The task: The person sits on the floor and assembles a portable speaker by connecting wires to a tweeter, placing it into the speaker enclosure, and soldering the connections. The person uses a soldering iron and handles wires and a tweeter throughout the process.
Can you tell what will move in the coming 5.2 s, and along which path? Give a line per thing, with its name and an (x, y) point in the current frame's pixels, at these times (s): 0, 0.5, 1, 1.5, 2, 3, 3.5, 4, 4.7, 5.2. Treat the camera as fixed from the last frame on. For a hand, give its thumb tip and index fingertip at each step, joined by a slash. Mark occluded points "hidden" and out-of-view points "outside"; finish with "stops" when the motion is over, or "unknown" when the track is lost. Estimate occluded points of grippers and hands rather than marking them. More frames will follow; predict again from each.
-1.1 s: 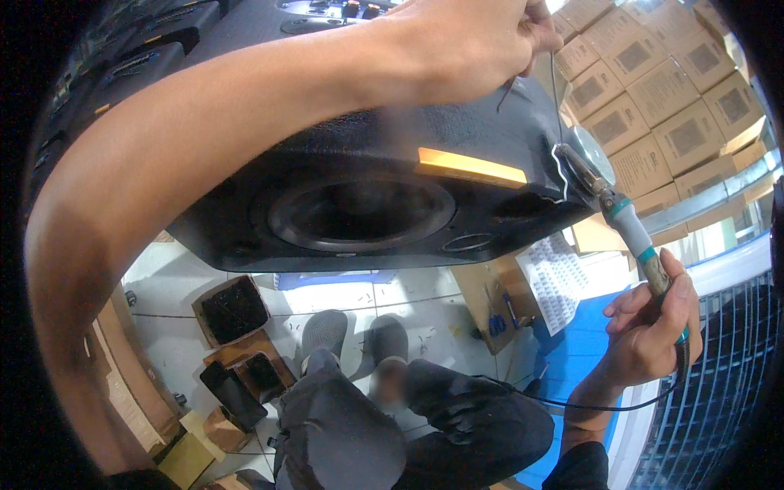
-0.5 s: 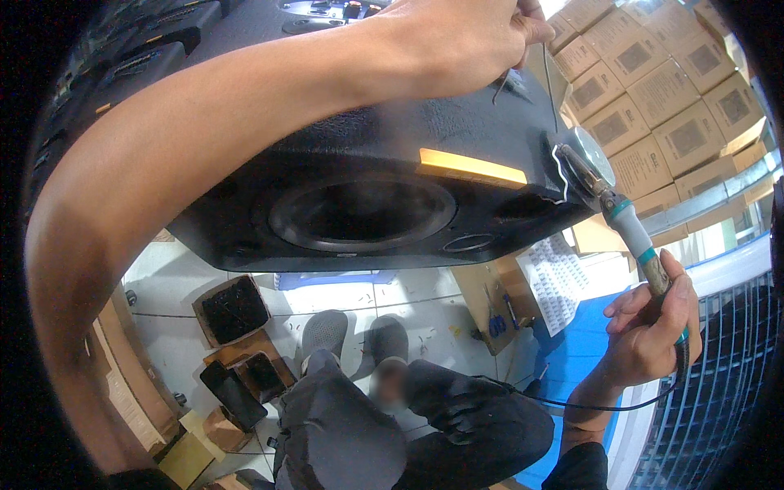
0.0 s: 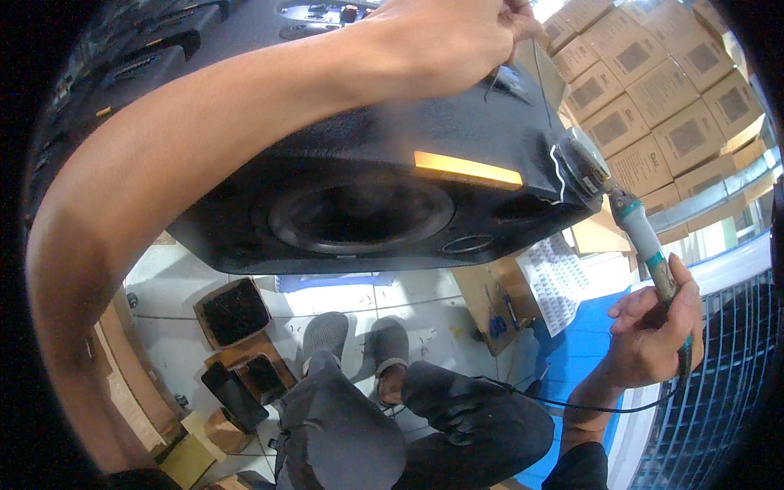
teal and grey soldering iron: (639, 230) (675, 276) (599, 338) (555, 341) (550, 342) (547, 344) (546, 344) (540, 346) (438, 301) (434, 291)
bent piece of solder wire: (535, 55) (493, 21) (447, 4) outside outside outside outside outside outside outside
left hand: (540, 28)/(518, 47) outside/(460, 9) outside outside outside outside outside outside outside outside
right hand: (692, 291)/(664, 255) (693, 356)/(671, 311) (598, 372)/(587, 354) (547, 363)/(534, 351) (538, 362)/(525, 351) (535, 363)/(520, 353) (533, 364)/(522, 353) (500, 367)/(507, 356) (421, 313)/(421, 300) (434, 317)/(428, 296)

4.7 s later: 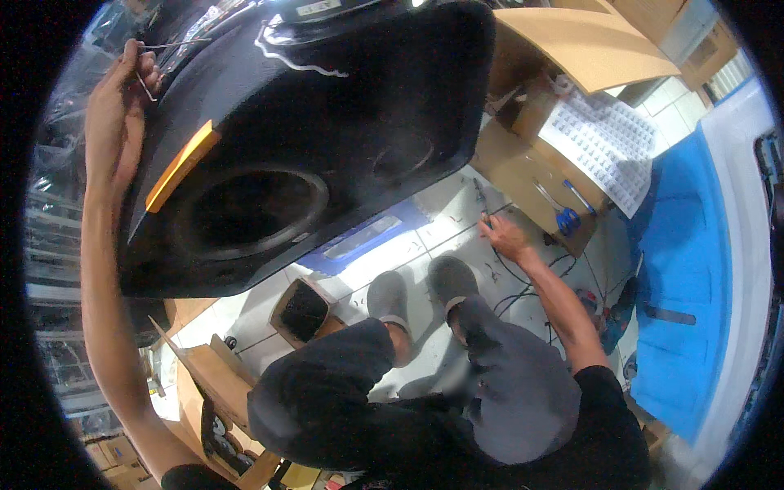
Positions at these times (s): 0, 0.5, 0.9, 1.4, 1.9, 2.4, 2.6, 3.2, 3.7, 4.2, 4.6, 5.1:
bent piece of solder wire: (154, 47) (148, 49) (137, 51) (93, 141) (133, 190) (128, 187) stops
round tweeter with silver magnet: (331, 7) (331, 7) (331, 7) (331, 7) (331, 7) (331, 7) (331, 7) outside (480, 60) (489, 121) (480, 120) (468, 117)
left hand: (131, 49)/(147, 49) (139, 42)/(156, 53) (148, 37)/(164, 47) (116, 103)/(134, 124) (152, 143)/(159, 147) unknown
right hand: (485, 235)/(481, 222) (501, 234)/(484, 214) (512, 236)/(505, 213) (528, 394)/(514, 367) (522, 397)/(500, 359) outside (353, 7)/outside (408, 18)/outside (463, 113)/(496, 1) (472, 151)/(519, 94) (481, 146)/(493, 97) (487, 129)/(478, 93)

